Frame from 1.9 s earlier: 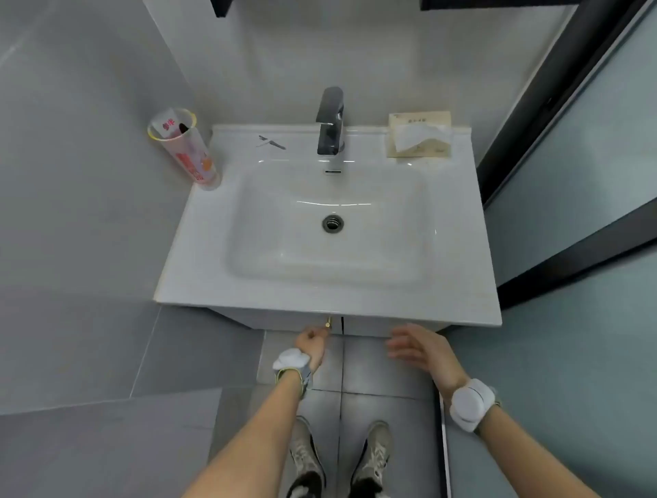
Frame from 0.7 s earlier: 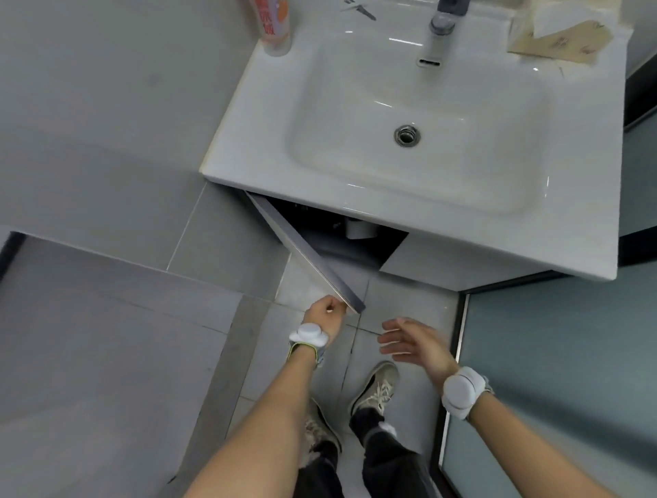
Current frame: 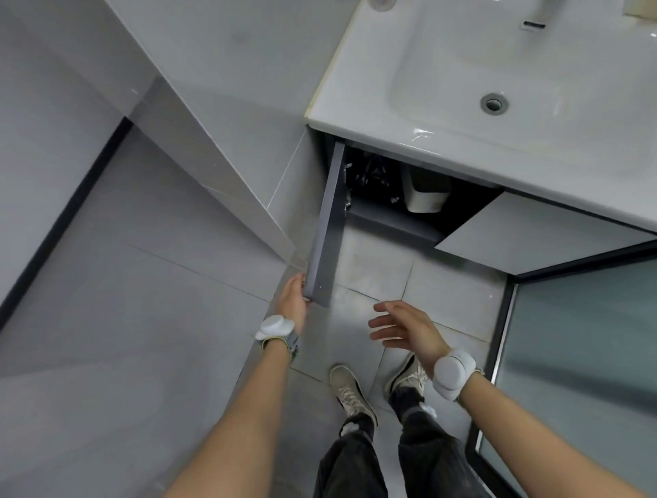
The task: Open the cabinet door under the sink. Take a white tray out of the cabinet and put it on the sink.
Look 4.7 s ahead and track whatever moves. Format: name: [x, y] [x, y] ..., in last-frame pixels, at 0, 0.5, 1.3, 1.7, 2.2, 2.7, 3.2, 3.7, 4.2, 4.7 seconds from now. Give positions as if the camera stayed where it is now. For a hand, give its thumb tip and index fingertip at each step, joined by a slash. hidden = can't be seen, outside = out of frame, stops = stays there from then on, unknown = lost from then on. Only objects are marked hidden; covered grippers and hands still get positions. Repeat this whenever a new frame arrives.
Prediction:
grey cabinet door with gold knob: [327, 226] [308, 226] [315, 215] stops
white plastic tray: [426, 191] [426, 191] [426, 191] [426, 191] [418, 193] [417, 213] [417, 265] [406, 260] [412, 162] [410, 54]
left hand: [300, 276]/[313, 273] [258, 280]/[272, 281] [347, 281]/[349, 283] [356, 266]/[359, 266] [359, 273]/[362, 271] [383, 271]/[385, 274] [390, 272]/[378, 269] [337, 241]/[318, 234] [363, 149]/[341, 151] [394, 81]/[377, 90]
right hand: [386, 305]/[374, 311] [368, 312]/[357, 319] [410, 231]/[408, 243] [432, 200]/[422, 207] [431, 199]/[425, 201] [429, 237]/[421, 242] [446, 312]/[439, 323] [492, 315]/[490, 329] [480, 205]/[475, 221] [421, 113]/[410, 122]

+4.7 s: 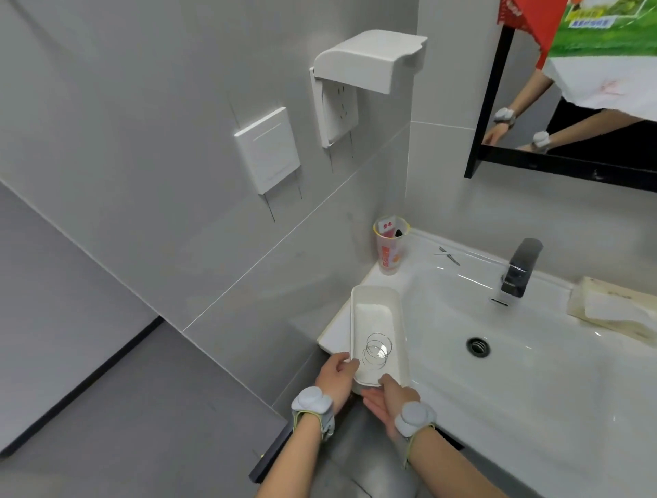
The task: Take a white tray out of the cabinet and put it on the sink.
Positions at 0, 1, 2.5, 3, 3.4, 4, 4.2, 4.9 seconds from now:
grey cabinet door with gold knob: [271, 454] [271, 454] [315, 421] [333, 438] [377, 435] [405, 422] [410, 419] [393, 404]
white plastic tray: [378, 337] [360, 299] stops
left hand: [358, 361]/[353, 356] [312, 388]/[317, 389] [286, 459]/[280, 461] [324, 457]/[310, 469] [386, 435]/[382, 450] [412, 383]/[414, 424] [424, 385]/[421, 416] [440, 384]/[435, 400]
right hand: [378, 380]/[373, 382] [331, 327]/[319, 332] [405, 466]/[396, 480] [433, 453]/[425, 468] [451, 431]/[443, 446] [463, 417]/[458, 434] [479, 415]/[477, 432] [524, 407]/[520, 421]

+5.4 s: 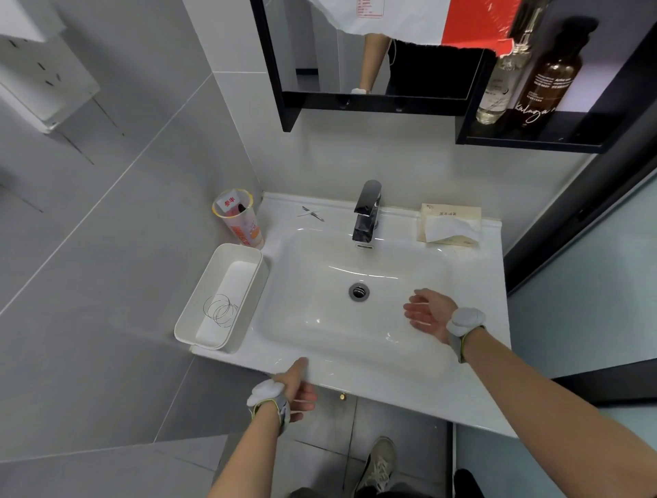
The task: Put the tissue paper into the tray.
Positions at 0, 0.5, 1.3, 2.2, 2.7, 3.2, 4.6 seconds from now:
yellow tissue pack: [451, 225] [451, 225] [445, 225] [281, 302] [211, 283] [207, 292] [185, 277]
left hand: [308, 357]/[316, 391] [295, 332]/[299, 349] [303, 317]/[309, 329] [248, 292]/[255, 295] [188, 298]/[189, 285] [196, 313]/[187, 292] [160, 280]/[164, 278]
right hand: [412, 292]/[411, 302] [450, 236]/[443, 243] [451, 239]/[449, 242] [306, 309]/[300, 313] [237, 286]/[237, 289] [231, 295]/[230, 302] [212, 273]/[211, 281]

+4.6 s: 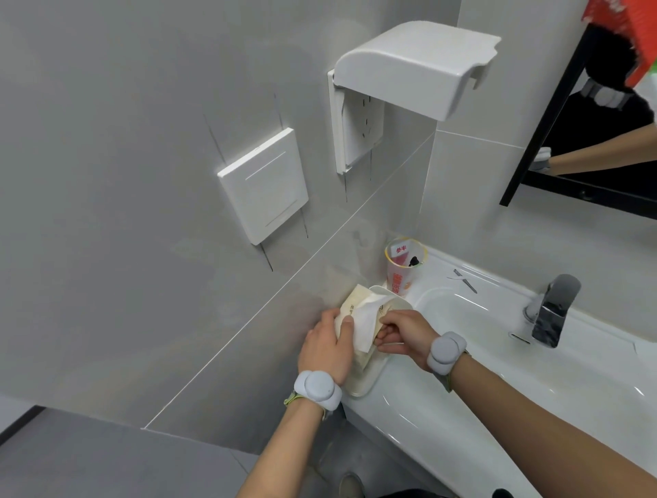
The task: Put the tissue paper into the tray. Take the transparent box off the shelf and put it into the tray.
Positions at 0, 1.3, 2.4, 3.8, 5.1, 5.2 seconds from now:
yellow tissue pack: [363, 320] [360, 342] [354, 339] stops
left hand: [346, 316]/[342, 312] [348, 353]/[335, 341] [405, 331]/[402, 330] outside outside outside
right hand: [381, 321]/[379, 330] [379, 354]/[383, 361] [451, 356]/[456, 374] unknown

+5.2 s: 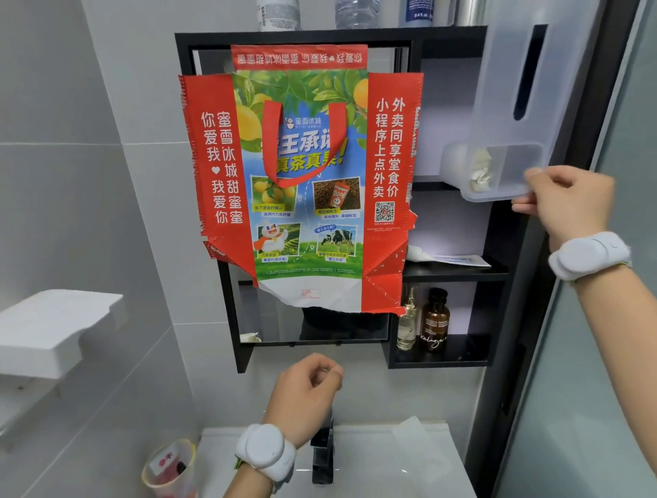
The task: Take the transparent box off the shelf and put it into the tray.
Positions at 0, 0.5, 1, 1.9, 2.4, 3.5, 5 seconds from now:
transparent slotted box: [518, 103] [429, 256] [270, 492] outside outside outside outside
left hand: [339, 369]/[342, 375] [304, 401]/[308, 411] [196, 457]/[230, 470] outside outside outside outside
right hand: [532, 172]/[524, 178] [470, 291]/[464, 293] [345, 463]/[344, 471] outside outside outside outside

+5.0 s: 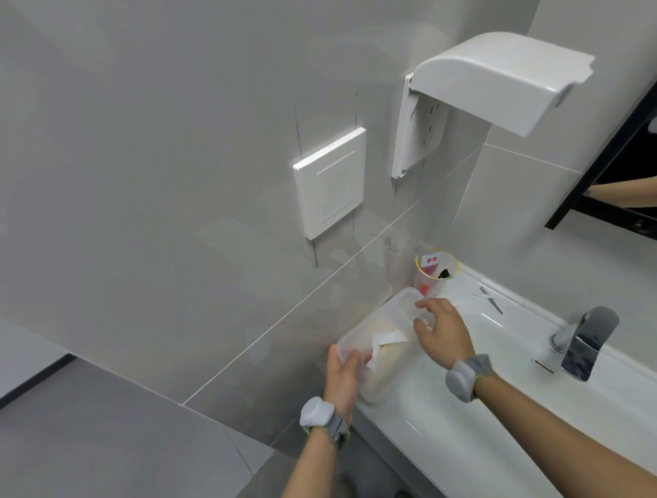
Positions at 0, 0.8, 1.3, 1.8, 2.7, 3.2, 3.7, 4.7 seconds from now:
left hand: [357, 355]/[357, 349] [355, 353]/[356, 351] [355, 353]/[357, 351] [357, 358]/[355, 360] [342, 379]/[343, 368] [348, 379]/[337, 366] [345, 380]/[342, 376] [400, 369]/[371, 337]
right hand: [417, 322]/[416, 307] [416, 336]/[411, 335] [412, 332]/[408, 333] [399, 362]/[385, 341] [415, 336]/[411, 322] [426, 330]/[432, 318] [428, 331]/[432, 328] [413, 359]/[384, 311]

